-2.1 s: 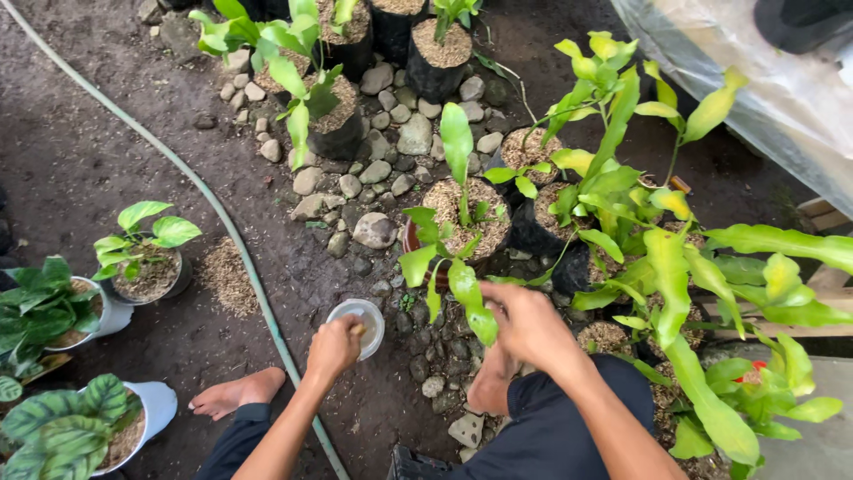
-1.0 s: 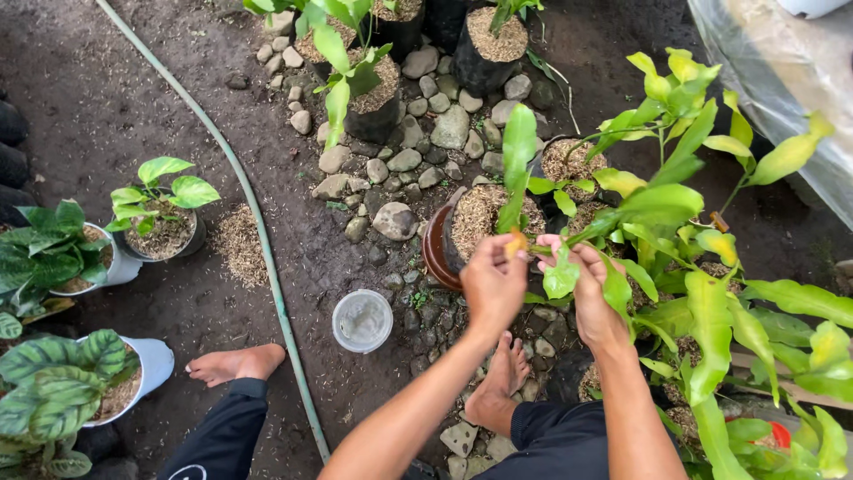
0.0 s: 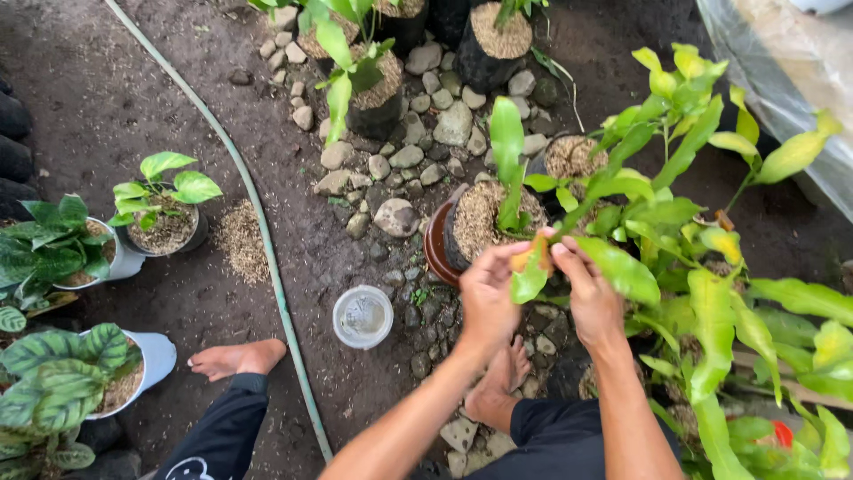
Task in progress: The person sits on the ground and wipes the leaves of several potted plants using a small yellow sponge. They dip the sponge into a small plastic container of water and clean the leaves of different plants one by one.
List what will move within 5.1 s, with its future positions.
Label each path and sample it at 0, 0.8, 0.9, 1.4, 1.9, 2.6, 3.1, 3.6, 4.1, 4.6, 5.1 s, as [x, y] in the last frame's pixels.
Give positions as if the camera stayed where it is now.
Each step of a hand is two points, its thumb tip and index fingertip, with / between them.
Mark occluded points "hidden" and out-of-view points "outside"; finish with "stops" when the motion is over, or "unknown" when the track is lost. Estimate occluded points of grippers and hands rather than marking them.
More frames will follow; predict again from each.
small yellow sponge: [532, 255] [517, 193] [543, 207] [549, 251] [528, 279] [382, 312] [373, 322] stops
narrow-leaved plant in black polybag: [493, 227] [521, 229] [524, 224] [528, 223] [525, 223] [510, 235] [510, 235] [507, 234] [503, 230] [560, 229] outside
left hand: [534, 268]/[526, 245] [505, 204]/[515, 183] [528, 217]/[542, 201] [529, 249]/[554, 253] [511, 274]/[531, 282] [381, 315]/[382, 304] [399, 264]/[392, 261] [470, 207]/[456, 206] [459, 202]/[455, 203] [514, 190]/[496, 182] outside
right hand: [554, 253]/[549, 235] [525, 254]/[504, 246] [523, 257]/[511, 243] [554, 264]/[527, 246] [536, 264]/[523, 242] [566, 266]/[575, 249] [557, 255]/[558, 262] [555, 250]/[558, 259] [556, 250]/[552, 253] [652, 255]/[640, 258] outside

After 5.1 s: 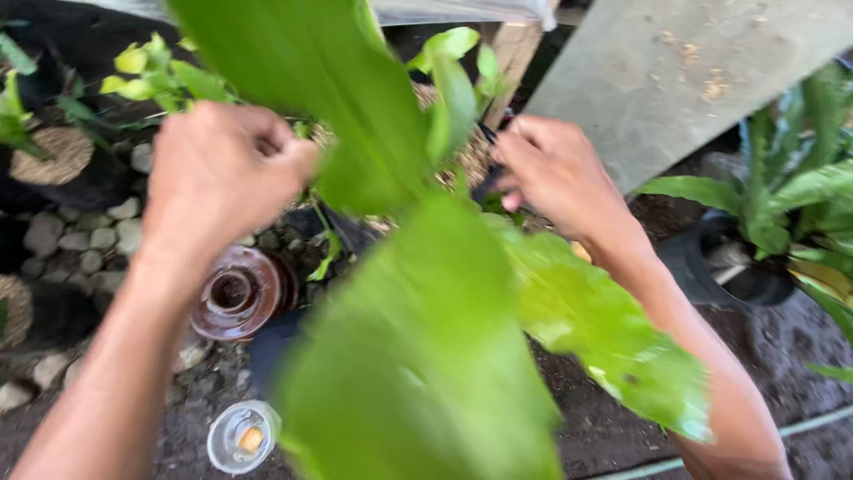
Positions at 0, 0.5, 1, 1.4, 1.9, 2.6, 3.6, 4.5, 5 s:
narrow-leaved plant in black polybag: [407, 180] [519, 305] [484, 300] [474, 275] [496, 273] [528, 238] [539, 231] stops
left hand: [301, 147]/[286, 152] [480, 281]/[470, 285] [449, 282]/[448, 289] [445, 253]/[443, 265] [468, 246]/[466, 257] [498, 274]/[500, 275] [374, 271]/[376, 257] [331, 246]/[331, 237] [336, 256]/[333, 244]
right hand: [503, 142]/[503, 164] [588, 319]/[581, 322] [521, 318]/[516, 323] [506, 303]/[505, 302] [536, 303]/[531, 303] [564, 258]/[561, 259] [537, 282]/[521, 280] [498, 245]/[483, 250] [543, 222]/[534, 224]

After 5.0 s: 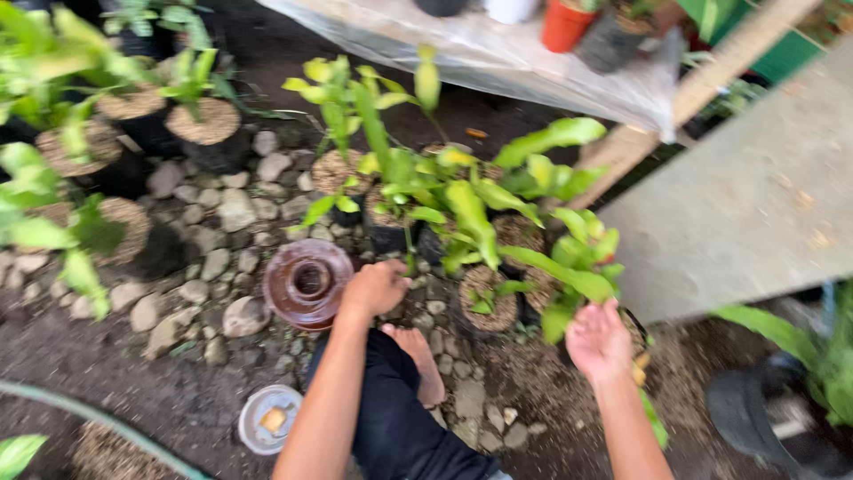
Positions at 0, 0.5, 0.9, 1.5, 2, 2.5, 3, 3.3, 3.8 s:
broad-leaved plant in black polybag: [131, 239] [131, 239] [131, 239] [131, 239] [131, 239] [131, 239] [124, 248] [129, 253] [141, 262]
left hand: [409, 282]/[406, 269] [265, 305]/[268, 296] [219, 358]/[224, 347] [161, 340]/[159, 343] [25, 313]/[35, 312] [31, 332]/[39, 339] [126, 298]/[131, 303] [128, 298]/[138, 300] [148, 301]/[150, 305]
right hand: [614, 302]/[603, 302] [373, 274]/[367, 263] [174, 294]/[169, 281] [240, 363]/[249, 353] [258, 342]/[269, 333] [267, 324]/[276, 315] [272, 329]/[281, 320] [277, 330]/[285, 321] [275, 335]/[283, 326]

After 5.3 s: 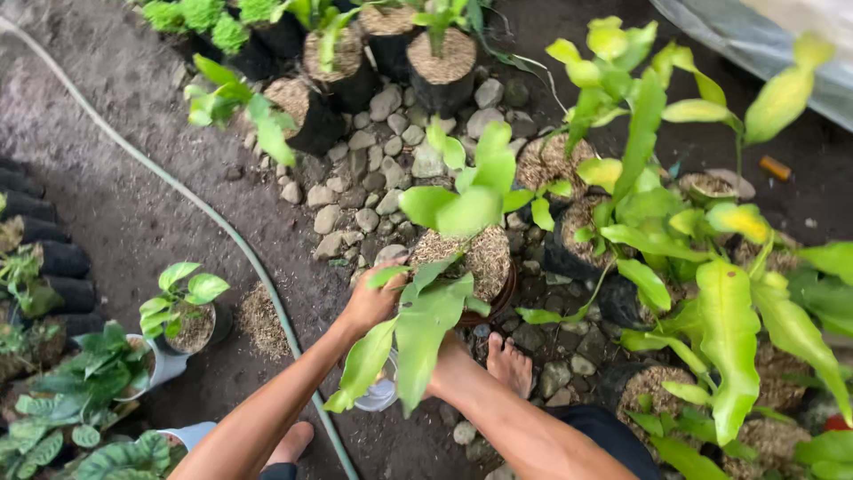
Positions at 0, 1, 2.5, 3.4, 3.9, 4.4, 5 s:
small yellow sponge: [369, 387] [369, 387] hidden [338, 380] [361, 378] [368, 371] hidden
broad-leaved plant in black polybag: [462, 264] [417, 279] [417, 279] [417, 279] [417, 279] [435, 274] [435, 269]
left hand: [403, 278]/[408, 282] [353, 307]/[349, 290] [381, 362]/[380, 349] [347, 382]/[340, 364] [370, 384]/[366, 370] [375, 375]/[373, 358] [375, 377]/[381, 372]
right hand: [391, 375]/[400, 359] [398, 405]/[395, 399] [420, 375]/[409, 365] [370, 377]/[368, 369] [454, 314]/[490, 248] [430, 201]/[440, 206] [426, 180]/[434, 183]

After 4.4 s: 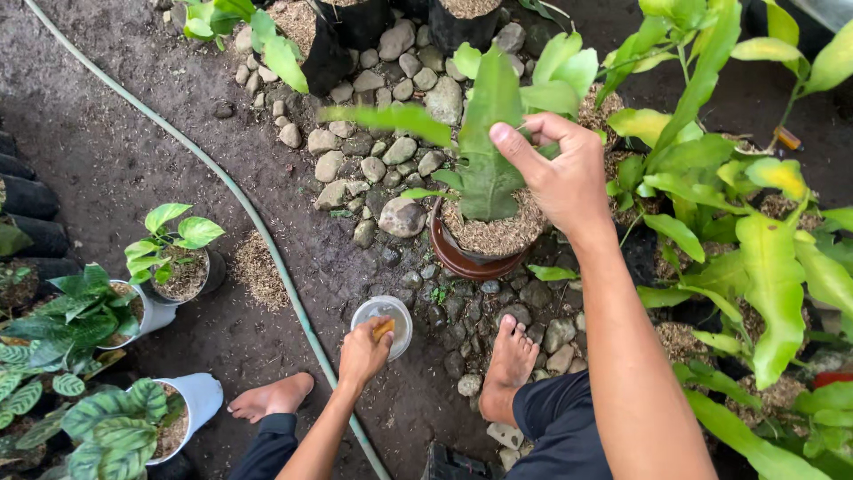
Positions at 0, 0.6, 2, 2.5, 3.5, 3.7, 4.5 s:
small yellow sponge: [382, 328] hidden [369, 334] [363, 332] [436, 170] [466, 180] [428, 106]
left hand: [389, 333]/[387, 315] [385, 335]/[391, 330] [376, 335]/[374, 330] [371, 334]/[363, 323] [456, 191]/[450, 164] [479, 194]/[477, 165] [445, 157]/[451, 126]
right hand: [497, 129]/[502, 138] [490, 105]/[493, 113] [490, 103]/[491, 110] [494, 99]/[495, 111] [487, 91]/[489, 104] [484, 89]/[485, 102] [487, 99]/[488, 116]

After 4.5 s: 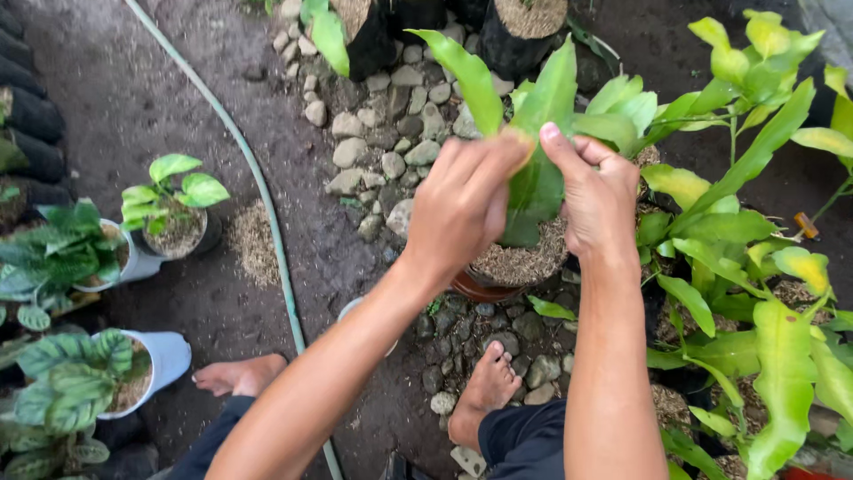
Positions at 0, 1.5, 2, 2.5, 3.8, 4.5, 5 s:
small yellow sponge: [517, 140] [541, 173] [542, 155] [543, 137] [531, 213] [515, 212] hidden
broad-leaved plant in black polybag: [517, 245] [533, 247] [534, 248] [527, 245] [539, 252] [531, 252] [521, 245]
left hand: [495, 185]/[513, 156] [521, 218]/[541, 189] [529, 230]/[559, 214] [525, 195]/[545, 164] [518, 241]/[542, 219] [499, 227]/[532, 211] [402, 304]/[410, 298]
right hand: [551, 136]/[546, 153] [561, 136]/[553, 151] [570, 128]/[557, 140] [569, 138]/[557, 138] [574, 128]/[557, 132] [576, 124]/[557, 134] [580, 126]/[566, 124]

